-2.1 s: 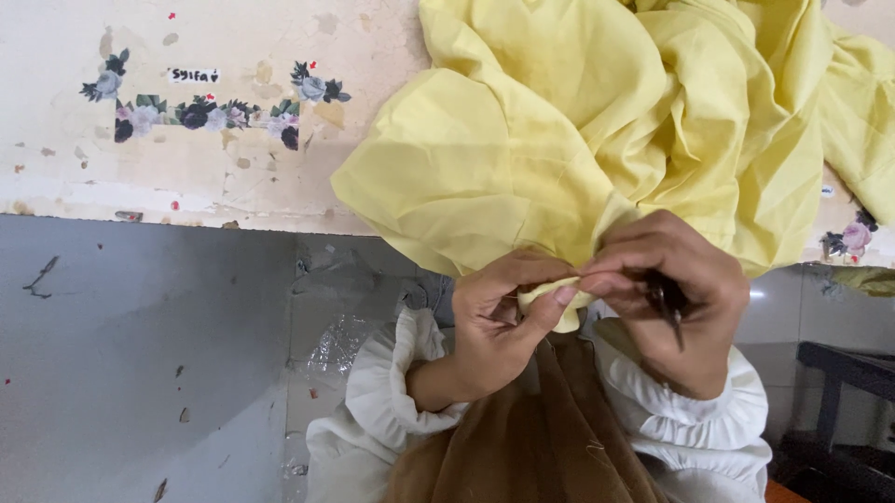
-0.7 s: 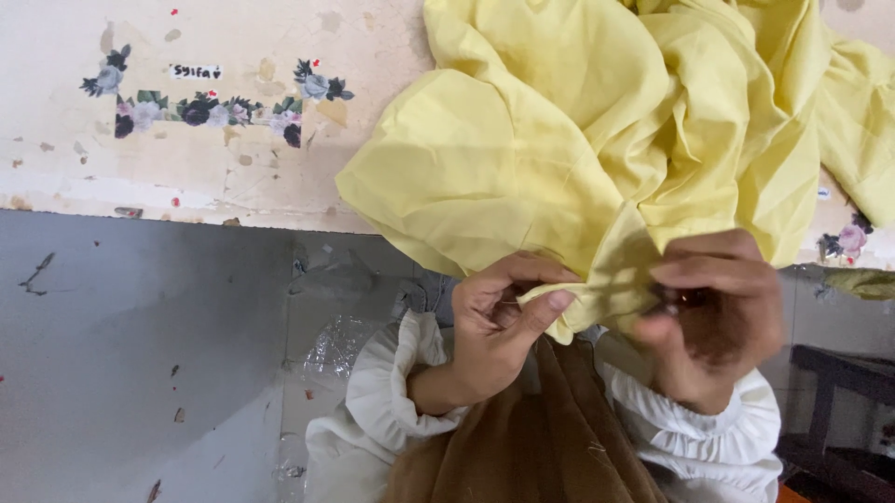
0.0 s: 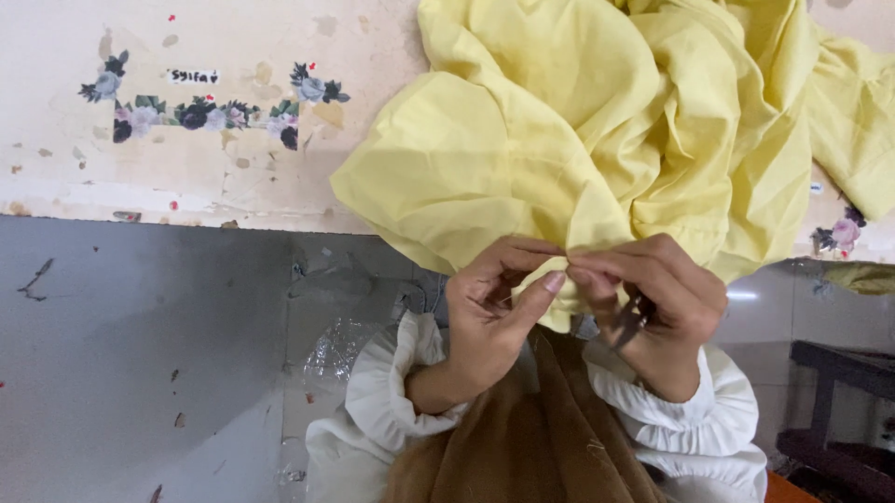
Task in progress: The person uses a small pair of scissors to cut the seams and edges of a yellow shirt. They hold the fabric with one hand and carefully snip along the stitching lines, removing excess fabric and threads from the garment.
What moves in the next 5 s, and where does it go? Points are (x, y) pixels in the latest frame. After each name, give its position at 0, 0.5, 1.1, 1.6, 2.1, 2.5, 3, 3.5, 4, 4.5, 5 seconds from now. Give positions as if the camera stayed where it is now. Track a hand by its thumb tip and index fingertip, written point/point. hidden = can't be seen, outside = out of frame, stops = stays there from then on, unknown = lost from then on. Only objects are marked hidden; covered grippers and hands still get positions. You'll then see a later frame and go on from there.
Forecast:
yellow shirt: (613, 142) (611, 146) (612, 148) (615, 151) (612, 153) (617, 160) (617, 170) (621, 173) (627, 178) (628, 184) (622, 179)
small black thread snips: (632, 319) (692, 383) (614, 278) (614, 303) (758, 341) (695, 309) (643, 320) (640, 327) (637, 332) (664, 339) (693, 347)
left hand: (559, 279)/(557, 271) (553, 277)/(547, 266) (559, 284)/(557, 277) (556, 295)/(556, 229) (549, 298)/(503, 213) (567, 318)/(550, 301) (555, 323)/(524, 271) (562, 326)/(522, 262) (572, 332)/(530, 263) (552, 312)/(517, 250) (548, 322)/(503, 270)
right hand: (573, 271)/(582, 261) (642, 373)/(627, 380) (588, 283)/(601, 265) (567, 276)/(587, 258) (681, 312)/(675, 304) (653, 299)/(629, 317) (609, 342)/(625, 316) (607, 326)/(621, 324) (608, 333)/(623, 329) (720, 416)/(681, 385) (657, 357)/(666, 332)

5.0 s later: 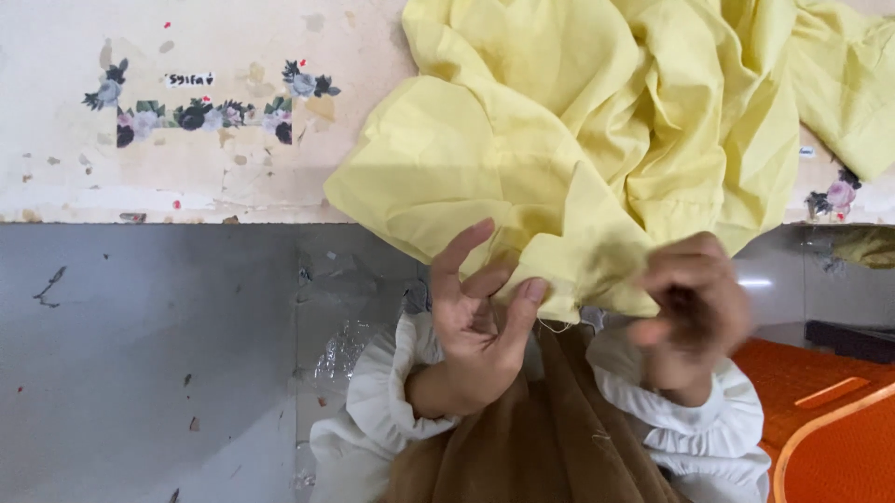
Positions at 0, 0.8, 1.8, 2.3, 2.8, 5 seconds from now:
yellow shirt: (598, 144) (604, 145) (602, 150) (584, 117) (492, 62) (503, 104)
small black thread snips: (678, 305) (622, 293) (754, 287) (801, 232) (543, 165) (519, 230)
left hand: (536, 290)/(490, 242) (548, 294)/(499, 250) (531, 264)/(535, 222) (421, 179)/(427, 236) (372, 170)/(379, 222) (360, 184)/(363, 176)
right hand: (643, 316)/(652, 293) (592, 298)/(619, 285) (684, 252)/(702, 248) (726, 235)/(730, 213) (521, 134)/(508, 147) (494, 231)/(490, 197)

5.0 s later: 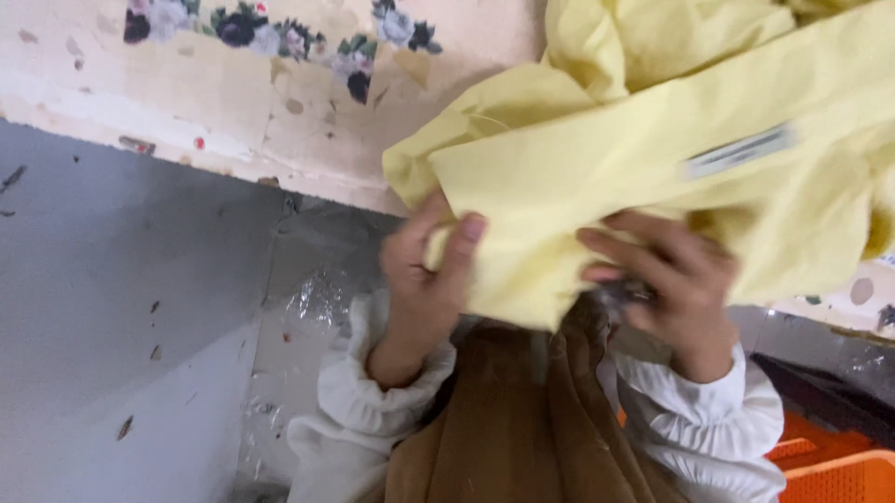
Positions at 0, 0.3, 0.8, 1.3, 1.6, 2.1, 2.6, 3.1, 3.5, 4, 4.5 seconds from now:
yellow shirt: (664, 147) (685, 146) (701, 147) (741, 142) (819, 153) (881, 218) (890, 250) (889, 265) (883, 262) outside outside
small black thread snips: (622, 292) (660, 357) (648, 282) (666, 279) (770, 323) (843, 484) (838, 471) (753, 377) (750, 376) (828, 423) (770, 388)
left hand: (473, 210)/(476, 197) (437, 172)/(389, 139) (629, 197)/(639, 177) (651, 141)/(630, 78) (714, 218)/(689, 214) (693, 278)/(650, 280) (709, 317)/(670, 315) (720, 339)/(687, 327) (716, 332)/(677, 324) (720, 333)/(677, 326) (737, 340)/(692, 333)
right hand: (587, 280)/(598, 244) (610, 325)/(611, 301) (634, 243)/(634, 219) (645, 238)/(651, 207) (722, 283)/(732, 242) (769, 425)/(745, 424) (764, 450)/(760, 430) (726, 382)/(741, 364) (737, 382)/(741, 368) (790, 459)/(763, 414) (725, 381)/(741, 368)

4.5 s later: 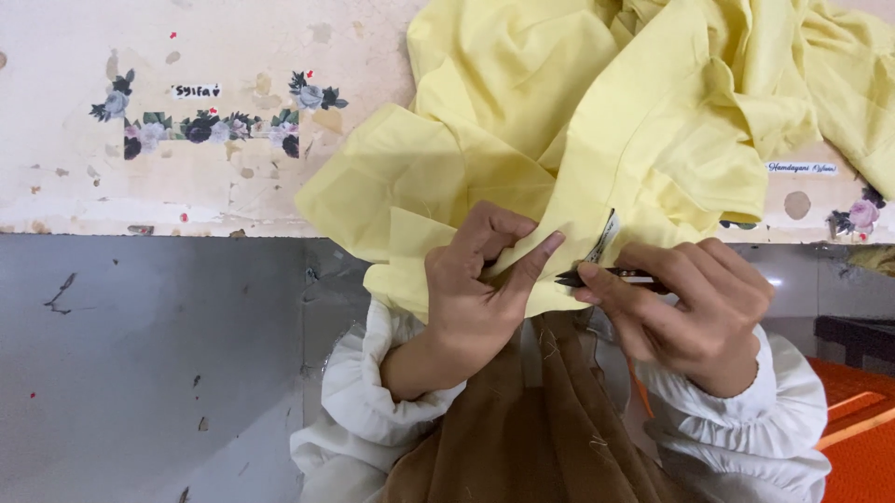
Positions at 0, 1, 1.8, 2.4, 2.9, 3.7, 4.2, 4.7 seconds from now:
yellow shirt: (587, 140) (595, 148) (578, 150) (564, 153) (566, 156) (576, 159) stops
small black thread snips: (613, 279) (625, 319) (628, 335) (605, 346) (637, 321) (696, 276) (625, 282) (636, 322)
left hand: (556, 241)/(522, 246) (539, 234)/(523, 208) (556, 250)/(534, 210) (549, 243)/(518, 202) (535, 249)/(525, 199) (531, 288)/(545, 272) (537, 296)/(515, 308) (498, 289)/(517, 260)
right hand: (579, 285)/(584, 268) (583, 280)/(598, 265) (576, 308)/(588, 293) (567, 310)/(559, 322) (762, 400)/(709, 399) (677, 309)/(681, 241) (615, 282)/(617, 275) (615, 279)/(613, 276)

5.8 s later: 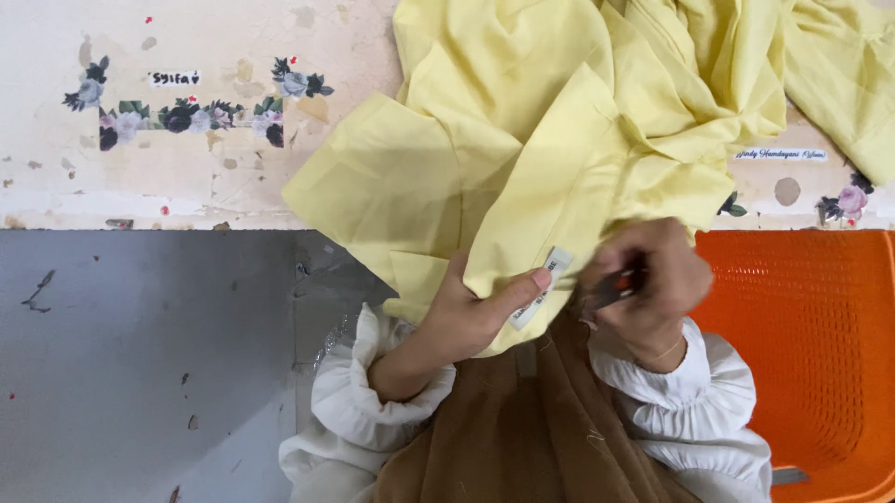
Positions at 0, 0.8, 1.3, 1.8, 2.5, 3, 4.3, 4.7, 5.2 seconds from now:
yellow shirt: (566, 142) (558, 147) (560, 144) (564, 138) (565, 136) (570, 143) (618, 127) (618, 131) (633, 144)
small black thread snips: (615, 285) (629, 255) (607, 274) (602, 273) (664, 267) (708, 263) (692, 274) (687, 270) outside
left hand: (536, 278)/(541, 247) (514, 284)/(515, 240) (517, 285)/(518, 248) (516, 286)/(519, 254) (555, 263)/(544, 250) (545, 268)/(546, 250) (563, 259)/(547, 269) (566, 275)/(548, 282) (578, 269)/(591, 238)
right hand: (619, 233)/(617, 246) (600, 263)/(610, 252) (592, 275)/(581, 274) (587, 279)/(584, 272) (601, 327)/(576, 282) (614, 239)/(625, 232) (664, 280)/(693, 249) (668, 270)/(687, 266) (868, 233)/(819, 271)

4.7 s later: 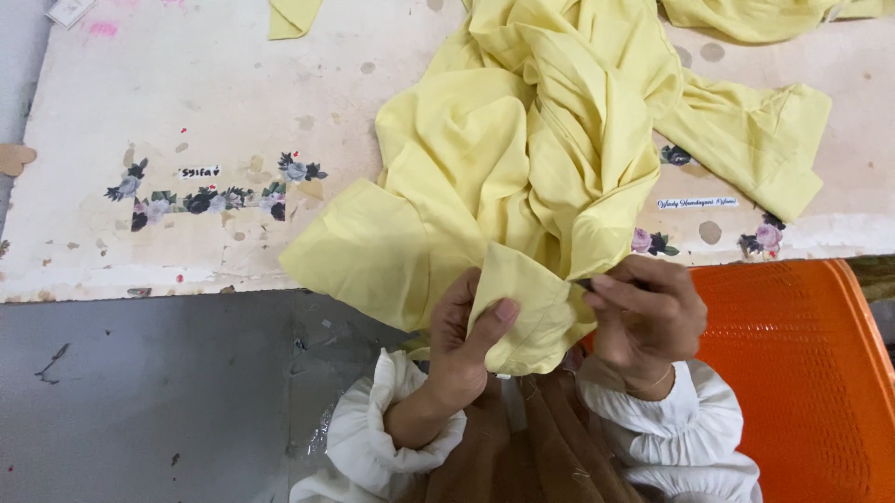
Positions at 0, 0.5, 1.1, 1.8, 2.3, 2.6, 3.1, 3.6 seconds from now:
yellow shirt: (531, 189) (538, 195) (541, 203) (541, 205) (536, 198) (536, 197) (542, 203) (528, 204)
small black thread snips: (598, 288) (761, 288) (623, 316) (603, 295) (637, 295) (645, 298) (645, 353) (618, 318)
left hand: (507, 300)/(497, 309) (511, 291)/(522, 268) (525, 321)/(540, 295) (506, 301)/(524, 274) (495, 300)/(510, 275) (499, 299)/(513, 271) (537, 326)/(540, 317) (522, 361)/(526, 350)
right hand: (584, 289)/(599, 285) (693, 240)/(681, 275) (570, 264)/(576, 272) (598, 302)/(618, 278) (624, 298)/(630, 269) (637, 299)/(641, 275) (595, 329)/(592, 337) (604, 323)/(635, 312)

